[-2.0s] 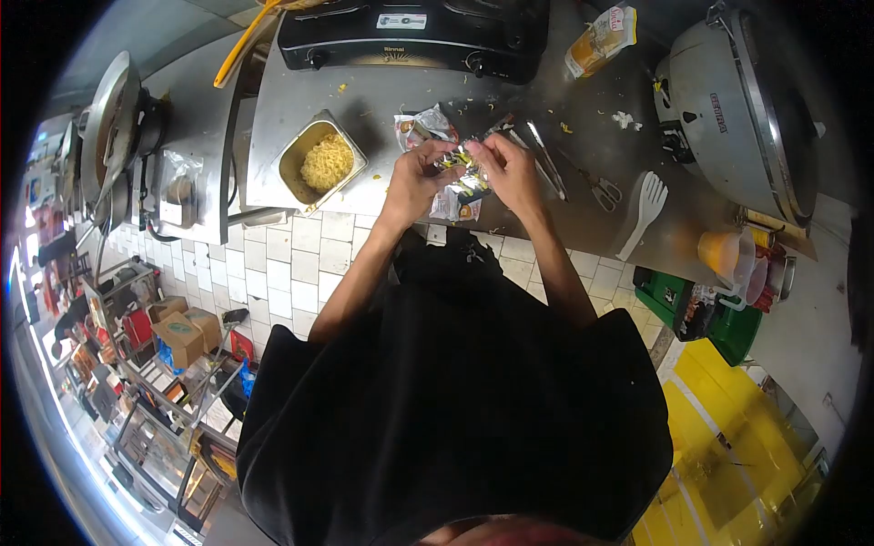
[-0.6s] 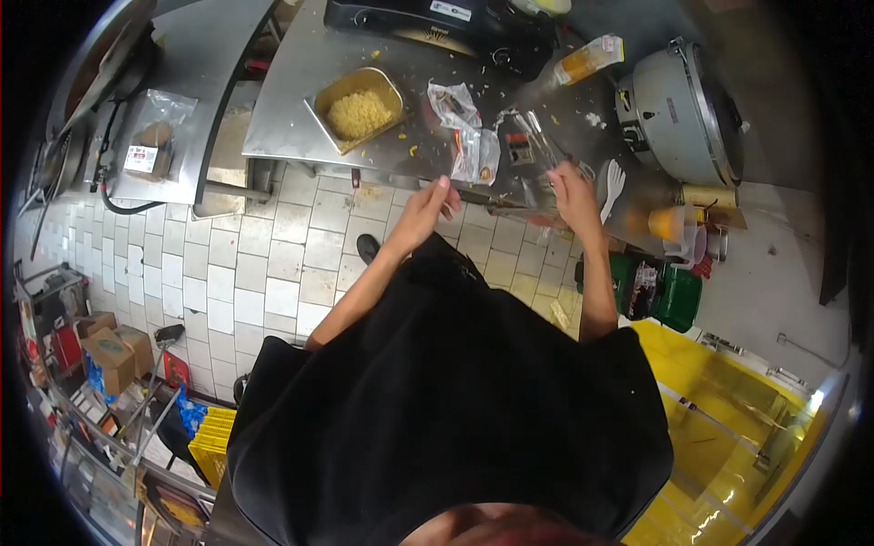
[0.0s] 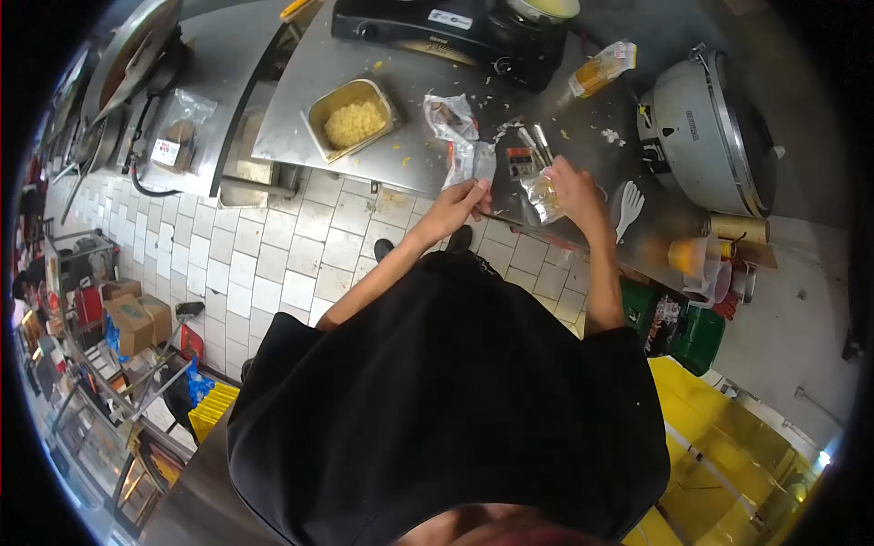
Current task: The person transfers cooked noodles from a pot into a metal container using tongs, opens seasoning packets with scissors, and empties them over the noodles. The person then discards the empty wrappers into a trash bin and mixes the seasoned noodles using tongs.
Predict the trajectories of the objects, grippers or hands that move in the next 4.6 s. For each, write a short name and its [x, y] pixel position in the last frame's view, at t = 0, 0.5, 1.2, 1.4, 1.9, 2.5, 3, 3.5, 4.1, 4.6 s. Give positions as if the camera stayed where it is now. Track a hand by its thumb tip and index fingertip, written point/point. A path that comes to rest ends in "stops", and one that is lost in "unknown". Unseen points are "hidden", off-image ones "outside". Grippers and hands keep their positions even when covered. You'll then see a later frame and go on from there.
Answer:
silver foil seasoning packet: [544, 197] [536, 181] [527, 163] [514, 158] [526, 159] [559, 146] [561, 143] [553, 144] [553, 150] [528, 160]
grey-handled scissors: [587, 188] [587, 188] [587, 188] [584, 184] [574, 184] [576, 209] [563, 206] [562, 198] [566, 195] [548, 187]
left hand: [482, 184]/[488, 203] [514, 156]/[531, 170] [515, 140]/[517, 161] [498, 138]/[507, 152] [510, 135]/[517, 151] [548, 124]/[552, 144] [547, 122]/[551, 140] [536, 122]/[542, 142] [551, 132]/[551, 143] [520, 136]/[533, 148]
right hand: [552, 172]/[555, 171] [576, 147]/[578, 149] [557, 147]/[554, 153] [564, 170]/[574, 167] [592, 199]/[599, 191] [578, 240]/[578, 227] [564, 230]/[572, 222] [561, 222]/[566, 218] [564, 211]/[566, 217] [543, 194]/[543, 206]

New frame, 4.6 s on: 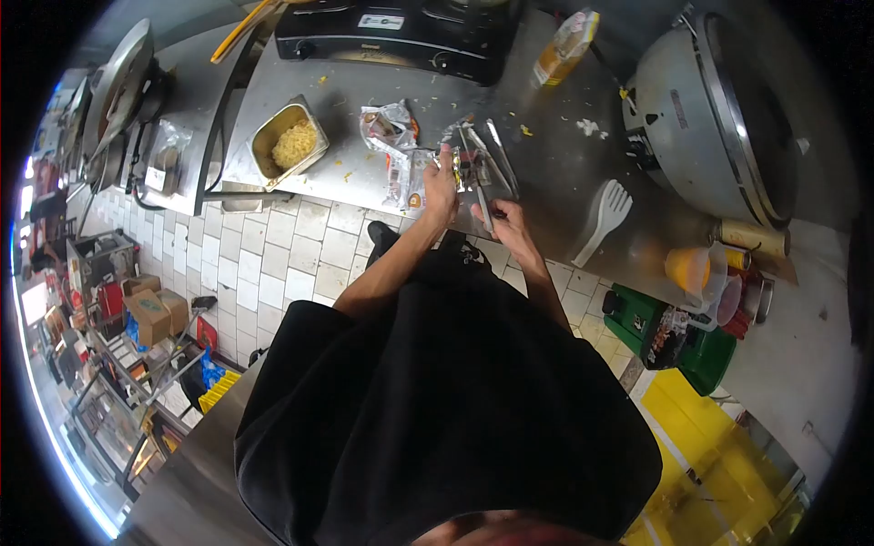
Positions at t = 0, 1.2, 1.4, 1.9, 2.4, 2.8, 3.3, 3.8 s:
silver foil seasoning packet: [455, 169] [273, 134] stops
grey-handled scissors: [481, 198] [468, 179] stops
left hand: [443, 144]/[462, 155] [282, 141]/[269, 130] [283, 140]/[269, 126] [283, 144]/[269, 126] [264, 139]/[262, 137] stops
right hand: [472, 208]/[479, 220] [272, 132]/[276, 127] [270, 130]/[273, 122] [269, 131]/[273, 125] [274, 125]/[276, 120] [276, 127]/[277, 123] [280, 124]/[282, 120] [273, 129]/[274, 125]

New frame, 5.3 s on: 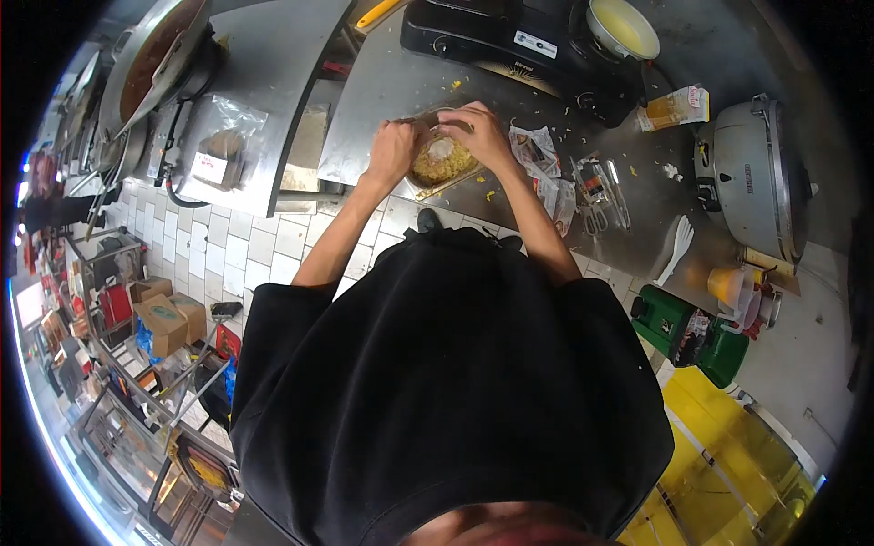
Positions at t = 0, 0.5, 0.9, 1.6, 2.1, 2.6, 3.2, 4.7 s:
silver foil seasoning packet: [432, 130] [433, 132] [436, 130] [600, 176] [637, 201] stops
clear sauce sachet with orange and dark stripes: [591, 184] [591, 184] [591, 184] [591, 184] [591, 184] [603, 174] [614, 195] [608, 187]
crumpled white noodle wrapper: [534, 150] [534, 150] [534, 150] [567, 154] [606, 174] [649, 190] [674, 204] [674, 204]
left hand: [428, 136]/[421, 132] [427, 139]/[426, 134] [416, 143]/[417, 141] [533, 162]/[538, 160] [547, 160]/[547, 152] [549, 148]/[547, 141] [537, 132]/[536, 131] [607, 173]/[606, 171]
right hand: [444, 129]/[443, 121] [450, 130]/[449, 126] [449, 131]/[448, 127] [609, 185]/[610, 184] [621, 204]/[627, 201] [608, 190]/[617, 187] [619, 184]/[621, 183] [621, 167]/[616, 163]

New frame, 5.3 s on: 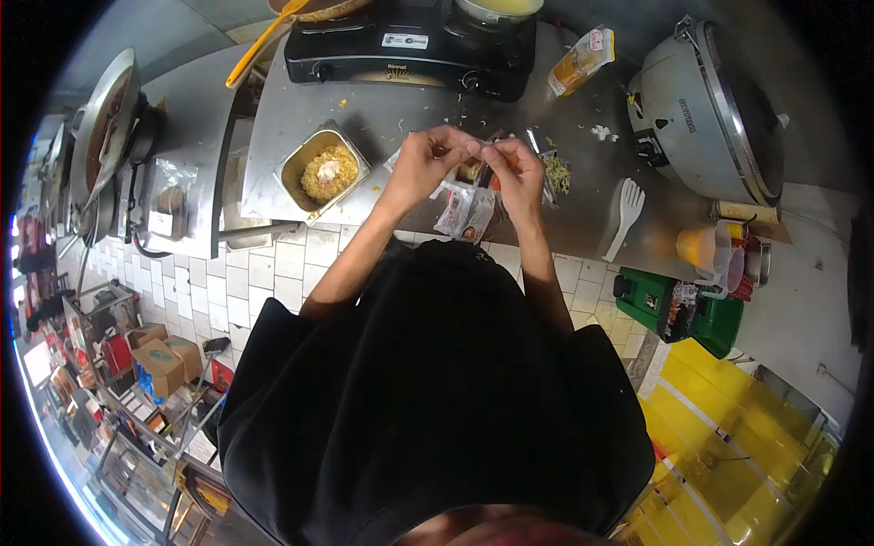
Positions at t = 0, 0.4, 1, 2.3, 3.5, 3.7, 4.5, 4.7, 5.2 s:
grey-handled scissors: [504, 197] [504, 197] [504, 197] [501, 201] [555, 209] [564, 192] [536, 186] [534, 181] [529, 169]
clear sauce sachet with orange and dark stripes: [477, 169] [477, 168] [469, 169] [422, 132] [443, 115] [443, 119] [456, 130] stops
left hand: [473, 148]/[474, 149] [467, 149]/[466, 150] [469, 146]/[468, 141] [393, 118]/[399, 120] [414, 89]/[418, 94] [410, 93]/[416, 99] [426, 103]/[429, 108] stops
right hand: [484, 152]/[489, 152] [493, 154]/[491, 157] [478, 140]/[482, 148] [499, 214]/[510, 209] [556, 234]/[587, 229] [567, 222]/[570, 212] [533, 226]/[537, 187] [531, 221]/[536, 182] [529, 206]/[547, 189]

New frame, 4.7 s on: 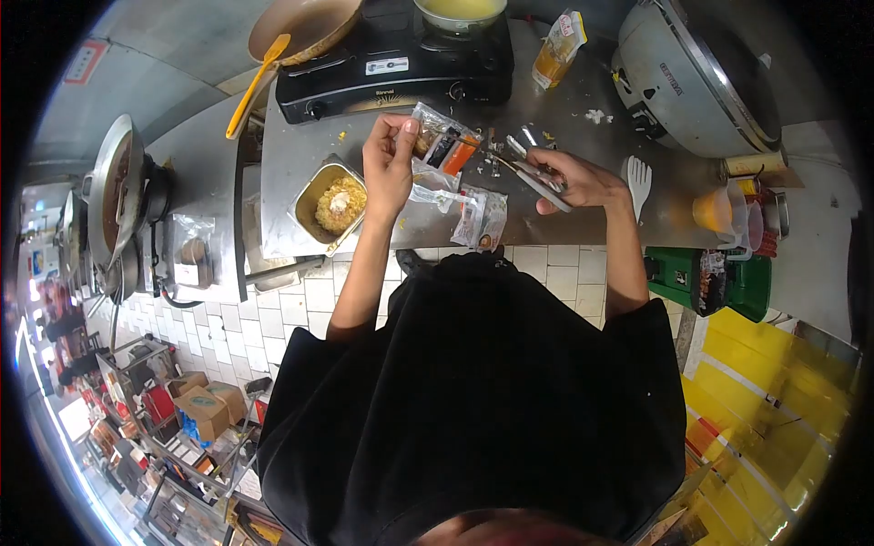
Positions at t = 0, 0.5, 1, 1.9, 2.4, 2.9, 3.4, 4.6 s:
grey-handled scissors: [529, 175] [523, 164] [516, 151] [518, 144] [517, 181] stops
clear sauce sachet with orange and dark stripes: [445, 142] [444, 139] [462, 142] [487, 152] [313, 203] [312, 212] [315, 200] [308, 199]
left hand: [412, 123]/[418, 127] [409, 119]/[413, 122] [427, 119]/[431, 122] [456, 130]/[459, 132] [295, 200]/[297, 201] [299, 202]/[302, 204] [294, 197]/[292, 190] [303, 209]/[304, 202]
right hand: [533, 214]/[534, 176] [530, 200]/[545, 181] [536, 193]/[562, 165] [536, 183]/[569, 169] [517, 193]/[526, 186] [317, 231]/[327, 219] [328, 209]/[336, 204] [311, 198]/[316, 190]

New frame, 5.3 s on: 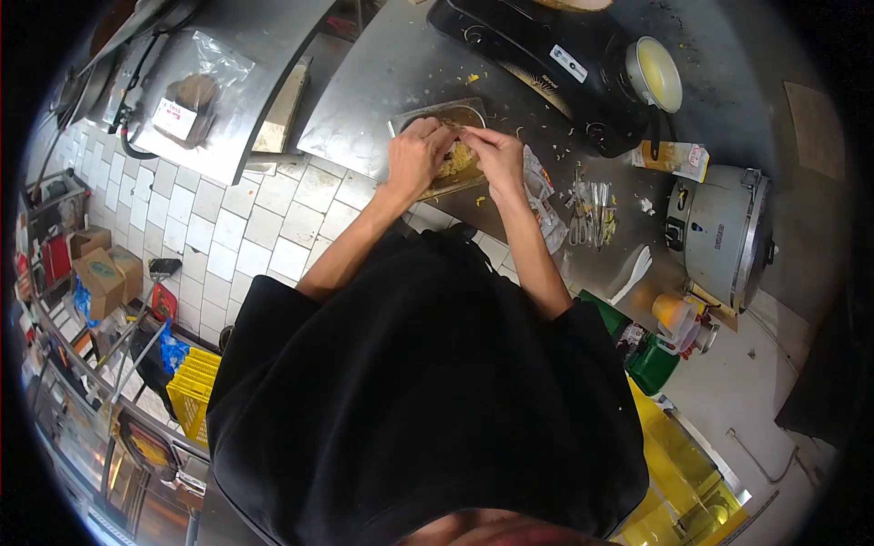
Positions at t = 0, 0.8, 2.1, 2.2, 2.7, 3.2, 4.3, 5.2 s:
clear sauce sachet with orange and dark stripes: [455, 131] [450, 137] [458, 162] [458, 163] [467, 146] [457, 157] [677, 300] hidden
crumpled white noodle wrapper: [537, 177] [537, 177] [537, 177] [537, 177] [537, 177] [537, 177] [543, 181] [543, 200]
left hand: [451, 141]/[453, 134] [447, 150]/[450, 161] [465, 177]/[469, 177] [465, 177]/[468, 178] [476, 168]/[482, 167] [467, 175]/[473, 174] [538, 189]/[552, 173] [561, 190]/[553, 199]
right hand: [466, 135]/[463, 131] [469, 149]/[470, 145] [459, 163]/[459, 169] [459, 162]/[458, 170] [470, 140]/[474, 157] [463, 155]/[466, 161] [664, 310]/[677, 287] [555, 200]/[557, 195]

